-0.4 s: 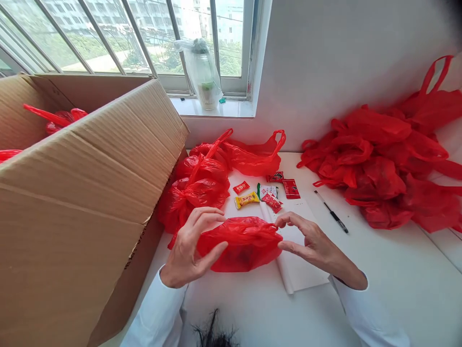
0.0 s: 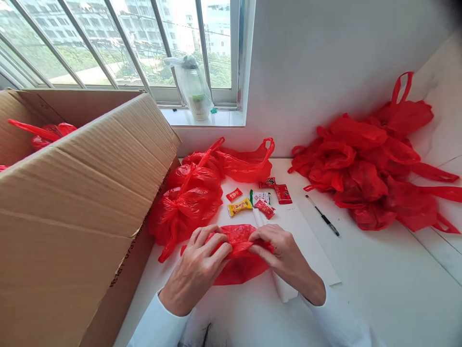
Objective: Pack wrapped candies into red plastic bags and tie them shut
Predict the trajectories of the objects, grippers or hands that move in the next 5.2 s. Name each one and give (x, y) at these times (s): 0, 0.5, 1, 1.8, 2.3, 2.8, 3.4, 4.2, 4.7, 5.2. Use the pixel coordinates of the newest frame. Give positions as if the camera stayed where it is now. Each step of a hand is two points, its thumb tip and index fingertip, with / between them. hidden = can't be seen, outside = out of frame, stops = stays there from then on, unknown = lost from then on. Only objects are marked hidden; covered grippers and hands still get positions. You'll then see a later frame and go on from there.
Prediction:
red plastic bag: (237, 255) (233, 258) (232, 264) (234, 269) (236, 266) (233, 279) (225, 270) (224, 265) (227, 269) (229, 269)
left hand: (228, 252)/(232, 252) (191, 274)/(181, 280) (210, 299)/(218, 302) (175, 282)/(180, 272) (219, 278)/(229, 270) (187, 320)/(217, 307) (203, 264)/(213, 236) unknown
right hand: (252, 244)/(251, 248) (287, 229)/(286, 240) (295, 287)/(279, 288) (259, 304)/(251, 252) (242, 294)/(256, 263) (274, 286)/(276, 273) (260, 273)/(245, 236) (254, 250)/(249, 250) (264, 249)/(257, 251) (264, 252)/(259, 259)

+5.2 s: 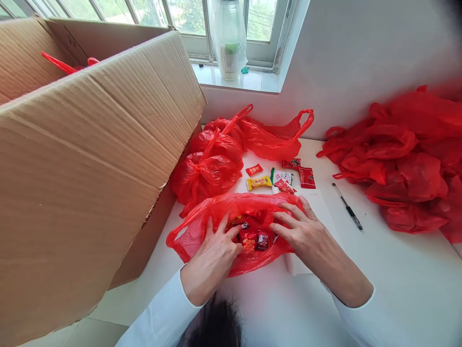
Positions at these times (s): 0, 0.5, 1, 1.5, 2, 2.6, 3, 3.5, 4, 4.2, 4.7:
red plastic bag: (242, 233) (241, 228) (241, 233) (247, 237) (246, 233) (247, 231) (250, 238) (250, 240) (250, 238) (252, 240) (253, 241)
dark wrapped candy: hidden hidden hidden (280, 200) (302, 182) stops
red and white wrapped candy: hidden hidden (275, 232) (275, 232) (275, 232) (275, 232) (275, 232) (275, 232) (275, 232) (280, 223) (272, 220)
left hand: (235, 254)/(241, 263) (241, 228)/(243, 222) (244, 221)/(240, 217) (237, 226)/(241, 213) (231, 234)/(231, 232) (203, 241)/(212, 215) (215, 254)/(223, 221) (213, 251)/(222, 216) (216, 241)/(219, 208) (216, 246)/(222, 213) (224, 249)/(229, 215)
right hand: (279, 225)/(272, 230) (257, 233)/(256, 228) (260, 227)/(254, 220) (291, 203)/(291, 203) (283, 207)/(273, 205) (272, 247)/(266, 226) (292, 227)/(277, 225) (280, 232)/(262, 219) (288, 225)/(274, 226) (293, 223)/(278, 219) (286, 223)/(279, 218)

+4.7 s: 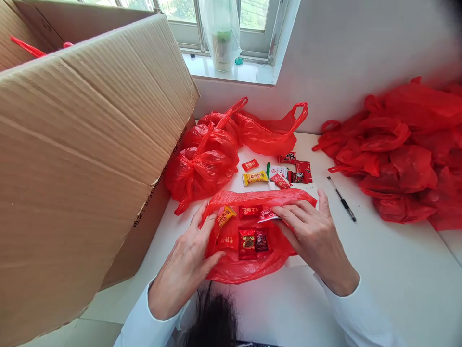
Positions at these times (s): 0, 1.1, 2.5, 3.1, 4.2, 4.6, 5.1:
red and gold wrapped candy: (250, 211) (250, 211) (261, 211) (262, 211) (265, 220) (260, 219) (319, 174)
red and white wrapped candy: (268, 215) (235, 217) stops
right hand: (282, 217)/(275, 213) (277, 254)/(273, 224) (267, 207)/(256, 201) (267, 212)/(260, 207) (269, 211)/(259, 211) (259, 222)/(255, 216) (318, 172)/(314, 169)

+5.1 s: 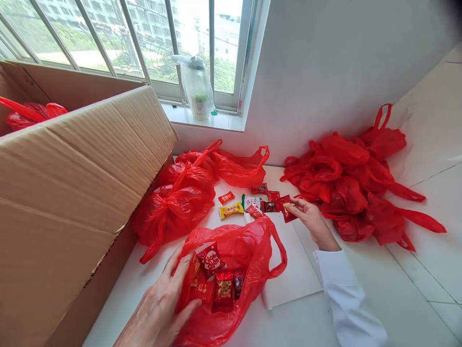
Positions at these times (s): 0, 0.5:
right hand: (287, 205)/(285, 202) (258, 186)/(260, 183)

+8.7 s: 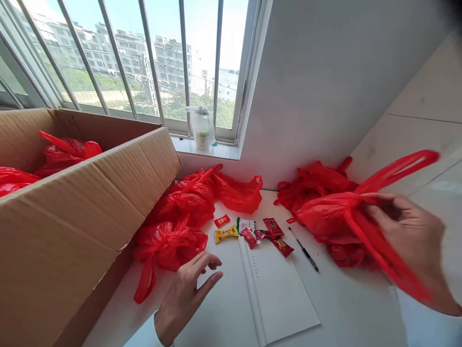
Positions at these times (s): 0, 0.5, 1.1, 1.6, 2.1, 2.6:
red plastic bag: (339, 218) (235, 259) (232, 261) (230, 264) (232, 253) (233, 261)
left hand: (222, 270)/(219, 269) (223, 271)/(232, 254) (203, 262)/(210, 263) (222, 286)/(229, 283) unknown
right hand: (346, 214)/(345, 208) (247, 267)/(243, 252) (261, 261)/(254, 258) (250, 280)/(252, 253) (266, 260)/(261, 255) (256, 283)/(247, 259)

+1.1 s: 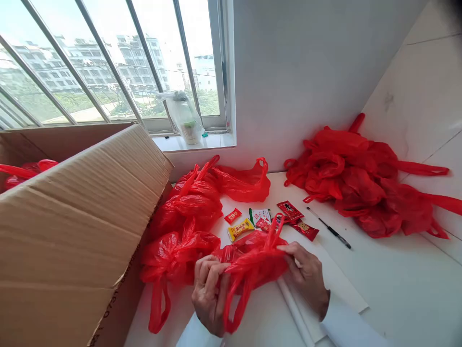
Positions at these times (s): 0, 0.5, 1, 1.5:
left hand: (219, 271)/(228, 269) (247, 293)/(256, 290) unknown
right hand: (286, 253)/(277, 252) (277, 278)/(273, 248) (291, 250)/(284, 246) (286, 280)/(269, 255)

